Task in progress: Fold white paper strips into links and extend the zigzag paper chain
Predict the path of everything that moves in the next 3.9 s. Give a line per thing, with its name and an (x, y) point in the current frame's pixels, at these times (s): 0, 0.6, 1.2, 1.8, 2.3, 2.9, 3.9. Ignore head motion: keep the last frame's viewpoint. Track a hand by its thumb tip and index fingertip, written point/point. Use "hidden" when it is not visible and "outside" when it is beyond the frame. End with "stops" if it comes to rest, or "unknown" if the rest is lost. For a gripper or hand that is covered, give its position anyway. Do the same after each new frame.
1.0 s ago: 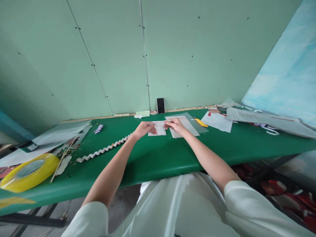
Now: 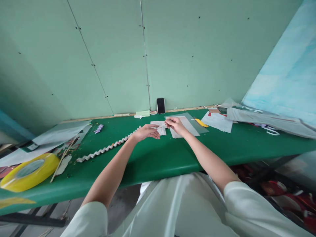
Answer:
left hand: (159, 130)/(161, 128) (163, 129)/(163, 132) (163, 130)/(162, 132) (164, 129)/(163, 133) (165, 129)/(165, 134) (164, 129)/(164, 133) (159, 129)/(162, 130)
right hand: (166, 122)/(165, 123) (162, 122)/(163, 126) (165, 122)/(165, 124) (159, 126)/(165, 131) (163, 121)/(168, 129) (160, 124)/(158, 126) (160, 129)/(154, 127)

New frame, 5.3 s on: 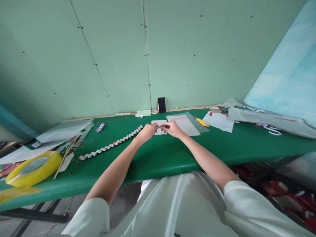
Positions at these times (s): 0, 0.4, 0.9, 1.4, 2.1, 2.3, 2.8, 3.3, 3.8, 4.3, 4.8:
white paper strip: (159, 128) (160, 128) (161, 126) (160, 126) (158, 122) (158, 122) (158, 122) (154, 122) (152, 122) (154, 123) (156, 122)
left hand: (159, 127)/(159, 130) (158, 126)/(158, 130) (161, 124)/(159, 125) (161, 125)/(158, 127) (159, 123)/(157, 124) (159, 122)/(156, 123) (157, 119)/(155, 122) (160, 125)/(158, 125) (157, 122)/(154, 124) (158, 125)/(155, 124) (158, 125)/(156, 124)

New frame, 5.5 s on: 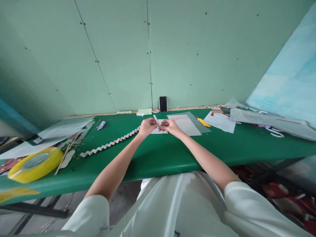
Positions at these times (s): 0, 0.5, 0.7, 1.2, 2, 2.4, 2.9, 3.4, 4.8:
white paper strip: (157, 122) (156, 121) (156, 121) (157, 120) (162, 121) stops
left hand: (159, 125)/(156, 123) (159, 122)/(155, 122) (159, 122)/(155, 122) (160, 120)/(156, 120) (166, 127)/(163, 130) (164, 124)/(165, 128) stops
right hand: (158, 127)/(161, 126) (157, 128)/(161, 127) (158, 126)/(160, 126) (158, 125)/(159, 127) (163, 120)/(160, 120) (164, 120)/(162, 122) (165, 122)/(164, 127) (166, 123)/(160, 118) (166, 120)/(162, 120)

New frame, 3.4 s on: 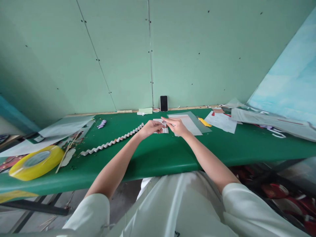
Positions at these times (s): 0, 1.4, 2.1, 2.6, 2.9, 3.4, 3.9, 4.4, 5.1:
right hand: (167, 123)/(161, 118) (166, 119)/(163, 120) (166, 119)/(169, 122) (165, 118)/(165, 120) (165, 118)/(163, 121) (167, 125)/(159, 119) (166, 125)/(158, 120) (163, 124)/(162, 124) (163, 124)/(165, 126)

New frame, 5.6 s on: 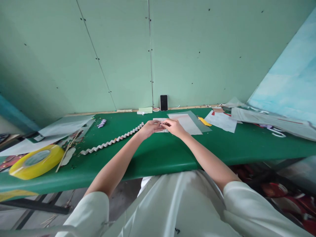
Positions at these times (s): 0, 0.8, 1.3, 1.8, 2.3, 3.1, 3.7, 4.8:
left hand: (162, 122)/(163, 123) (163, 123)/(162, 123) (164, 123)/(164, 123) (164, 122)/(164, 123) (161, 119)/(160, 118) (158, 120)/(160, 122) (163, 126)/(162, 131) (166, 128)/(164, 133)
right hand: (161, 125)/(161, 124) (163, 123)/(161, 122) (163, 122)/(162, 123) (163, 122)/(163, 123) (160, 124)/(159, 121) (161, 122)/(162, 124) (163, 125)/(167, 129) (162, 127)/(167, 134)

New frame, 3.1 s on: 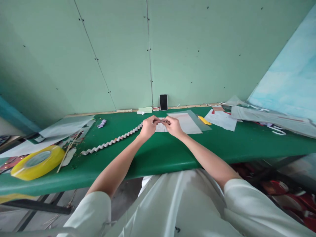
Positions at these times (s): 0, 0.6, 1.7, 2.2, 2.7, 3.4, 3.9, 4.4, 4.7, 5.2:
white paper strip: (161, 120) (164, 123) (163, 128) (165, 125) (163, 122) (166, 119) stops
white zigzag paper chain: (115, 140) (115, 140) (115, 140) (115, 140) (116, 139) (129, 136) (133, 138) (132, 135) stops
left hand: (158, 120)/(160, 122) (163, 126)/(162, 131) (166, 127)/(164, 133) (157, 122)/(158, 123) (142, 125)/(142, 122) (160, 125)/(161, 126) (163, 128)/(162, 128) (163, 123)/(164, 121) stops
right hand: (161, 121)/(162, 123) (163, 124)/(167, 128) (162, 127)/(167, 133) (162, 124)/(166, 131) (164, 121)/(162, 125) (166, 119)/(164, 119) (165, 119)/(165, 120) (168, 116)/(167, 117) stops

